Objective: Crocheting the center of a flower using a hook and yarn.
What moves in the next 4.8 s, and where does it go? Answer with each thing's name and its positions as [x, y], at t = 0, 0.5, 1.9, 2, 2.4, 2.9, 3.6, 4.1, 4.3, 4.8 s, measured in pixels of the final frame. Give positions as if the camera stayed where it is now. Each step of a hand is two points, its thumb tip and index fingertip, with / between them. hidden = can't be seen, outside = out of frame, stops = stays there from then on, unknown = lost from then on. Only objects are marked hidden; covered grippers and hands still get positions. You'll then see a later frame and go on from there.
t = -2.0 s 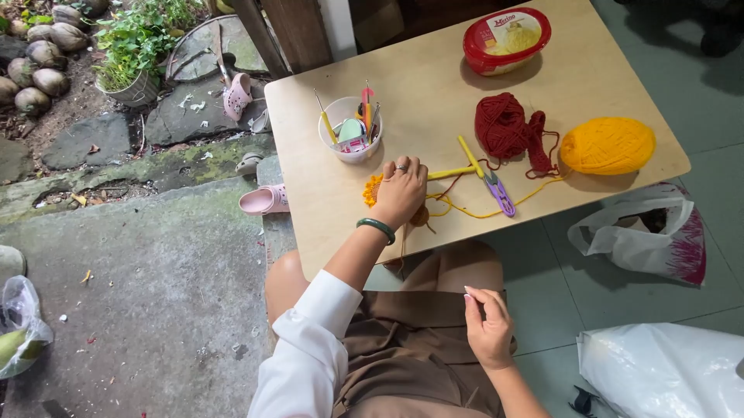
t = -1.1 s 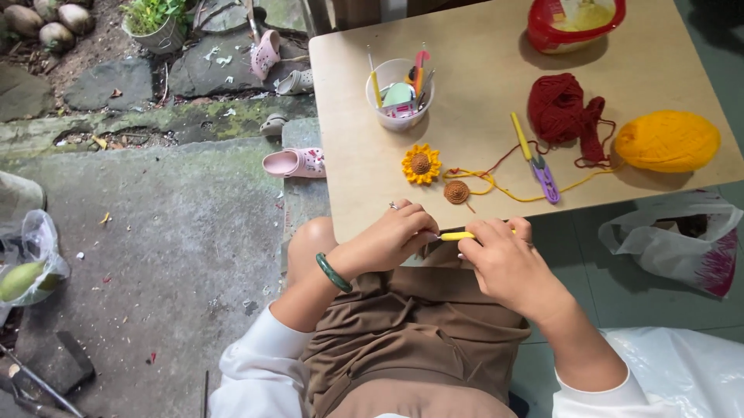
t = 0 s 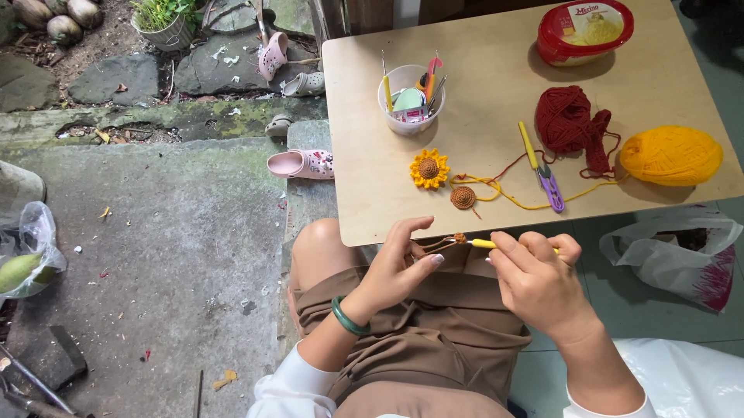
yellow-handled crochet hook: [488, 244] [495, 260] [485, 239] [485, 237] [485, 237] [492, 242] [493, 243] [498, 247] [498, 248] [495, 257]
small brown crochet piece with yarn: [459, 239] [457, 253] [455, 267] stops
pink stitch marker: hidden hidden [477, 272] [479, 278] [464, 266] [463, 269] [462, 266] [463, 270] [464, 272] [459, 271]
left hand: [435, 258]/[431, 218] [443, 250]/[442, 234] [454, 269]/[448, 261] [455, 267]/[449, 261] [453, 266]/[444, 262] stops
right hand: [493, 262]/[489, 257] [495, 265]/[492, 268] [475, 271]/[476, 268] [475, 277]/[474, 271] [468, 269]/[468, 263] [473, 269]/[468, 267] [470, 268]/[466, 264] [464, 273]/[472, 270] [465, 275]/[488, 265] [479, 281]/[534, 276]

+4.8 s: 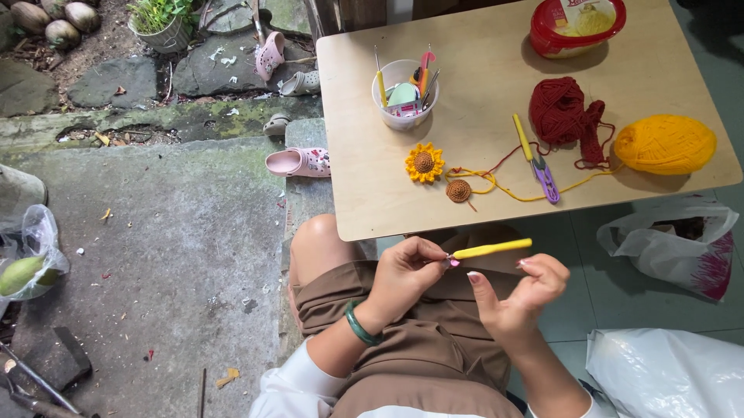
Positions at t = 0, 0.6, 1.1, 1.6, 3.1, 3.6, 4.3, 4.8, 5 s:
yellow-handled crochet hook: [489, 248] [460, 263] [479, 265] [477, 266] [488, 280] [467, 266] stops
small brown crochet piece with yarn: [448, 259] [447, 262] [467, 263] [465, 265] [470, 276] [457, 264] [458, 265] [456, 260] [455, 260]
pink stitch marker: [453, 264] [451, 264] hidden hidden [479, 281] hidden hidden hidden hidden
left hand: [447, 265]/[445, 255] [439, 262]/[443, 216] [426, 277]/[431, 271] [462, 267]/[460, 249] [413, 286]/[412, 281] [459, 274]/[462, 233] [458, 269]/[464, 233] [454, 263]/[455, 229] [453, 261]/[454, 225]
right hand: [473, 273]/[528, 266] [462, 269]/[448, 249] [483, 271]/[470, 254] [480, 272]/[467, 256] [492, 284]/[477, 266] [476, 274]/[461, 255] [473, 272]/[472, 243] [477, 273]/[473, 263] [474, 274]/[469, 264]

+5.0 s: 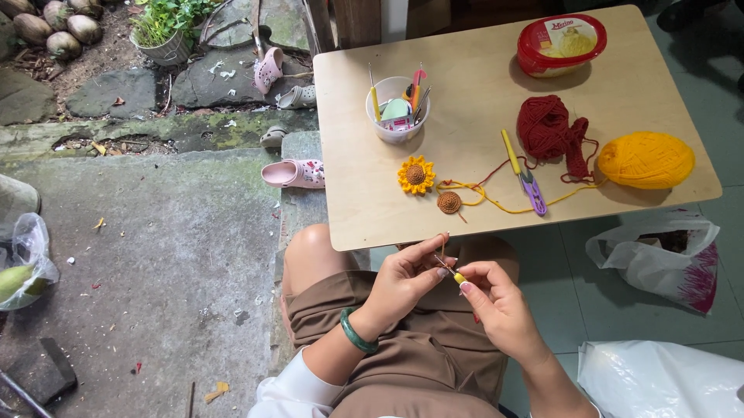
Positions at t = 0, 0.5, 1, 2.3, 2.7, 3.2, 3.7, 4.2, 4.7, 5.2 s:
yellow-handled crochet hook: [462, 281] [458, 292] [457, 295] [458, 284] [458, 288] [462, 281] [469, 282] [477, 283] [478, 285] [478, 291]
left hand: [444, 272]/[445, 237] [440, 267]/[439, 227] [429, 267]/[434, 225] [435, 271]/[427, 215] [435, 269]/[438, 222] [433, 269]/[431, 213] [435, 268]/[431, 213] [429, 264]/[432, 211] [425, 264]/[438, 217] [433, 267]/[444, 221]
right hand: [465, 285]/[460, 275] [458, 284]/[454, 280] [455, 286]/[453, 281] [460, 289]/[461, 284] [460, 284]/[459, 282] [463, 287]/[466, 280] [471, 290]/[473, 284] [480, 290]/[481, 282] [483, 292]/[484, 286] [480, 296]/[474, 290]

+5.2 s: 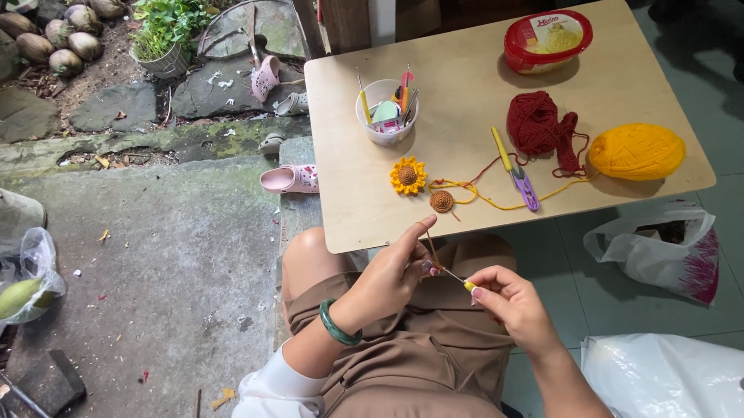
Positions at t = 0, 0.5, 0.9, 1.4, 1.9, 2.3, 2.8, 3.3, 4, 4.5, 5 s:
yellow-handled crochet hook: [471, 287] [464, 285] [469, 287] [465, 283] [461, 278] [461, 273] [461, 276] [466, 277] [474, 279] stops
small brown crochet piece with yarn: [434, 268] [442, 271] [442, 271] [441, 262] [445, 256] [453, 260] [450, 262] [444, 255] [450, 262] [455, 257] [452, 264]
pink stitch marker: [434, 272] [443, 275] [440, 277] hidden hidden hidden hidden [444, 261] [452, 267] hidden hidden
left hand: [423, 264]/[433, 218] [429, 268]/[443, 222] [429, 267]/[444, 224] [432, 260]/[444, 226] [436, 260]/[437, 232] [443, 261]/[423, 210] [441, 262]/[426, 207] [429, 256]/[430, 205] [442, 262]/[446, 216] [455, 260]/[455, 223] [449, 262]/[453, 229]
right hand: [473, 291]/[468, 286] [465, 289]/[452, 269] [475, 296]/[451, 274] [477, 294]/[450, 264] [461, 280]/[452, 257] [461, 279]/[460, 258] [463, 279]/[458, 260] [480, 284]/[455, 255] [473, 284]/[457, 255] [474, 283]/[463, 257] [474, 286]/[463, 259]

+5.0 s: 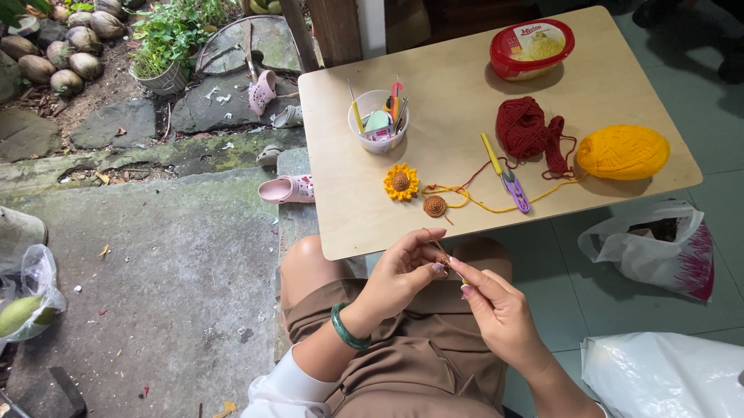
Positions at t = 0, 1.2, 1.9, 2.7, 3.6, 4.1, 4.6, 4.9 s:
left hand: [441, 266]/[444, 234] [432, 278]/[442, 236] [435, 274]/[431, 229] [425, 279]/[442, 245] [447, 282]/[455, 248] [440, 275]/[448, 248] [434, 274]/[442, 240] [431, 274]/[439, 238]
right hand: [466, 289]/[454, 263] [457, 293]/[446, 268] [459, 291]/[463, 267] [467, 298]/[456, 285] [465, 293]/[453, 271] stops

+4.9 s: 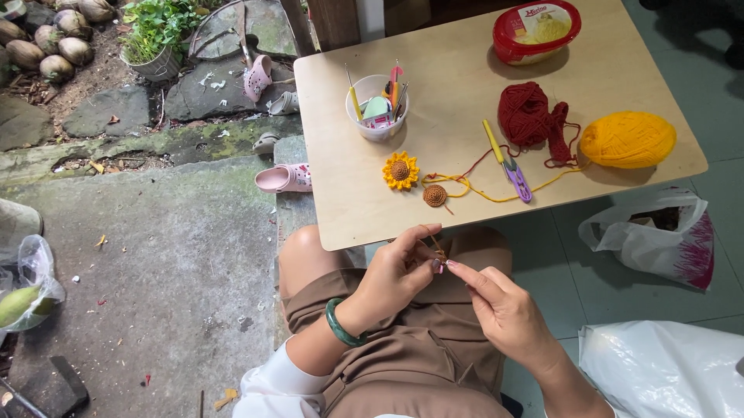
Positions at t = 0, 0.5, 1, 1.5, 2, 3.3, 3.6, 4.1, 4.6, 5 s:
left hand: [431, 265]/[439, 228] [436, 264]/[438, 233] [446, 269]/[431, 232] [440, 269]/[425, 215] [429, 269]/[428, 218] [442, 274]/[444, 228] [437, 267]/[442, 230] [450, 270]/[452, 235] [437, 267]/[447, 229] [446, 268]/[443, 226]
right hand: [474, 291]/[450, 265] [468, 286]/[452, 261] [462, 285]/[458, 263] [466, 283]/[454, 267] [486, 284]/[452, 262] [470, 288]/[455, 259] [464, 289]/[452, 261] [463, 288]/[449, 260] [464, 287]/[451, 260] [464, 276]/[462, 258]

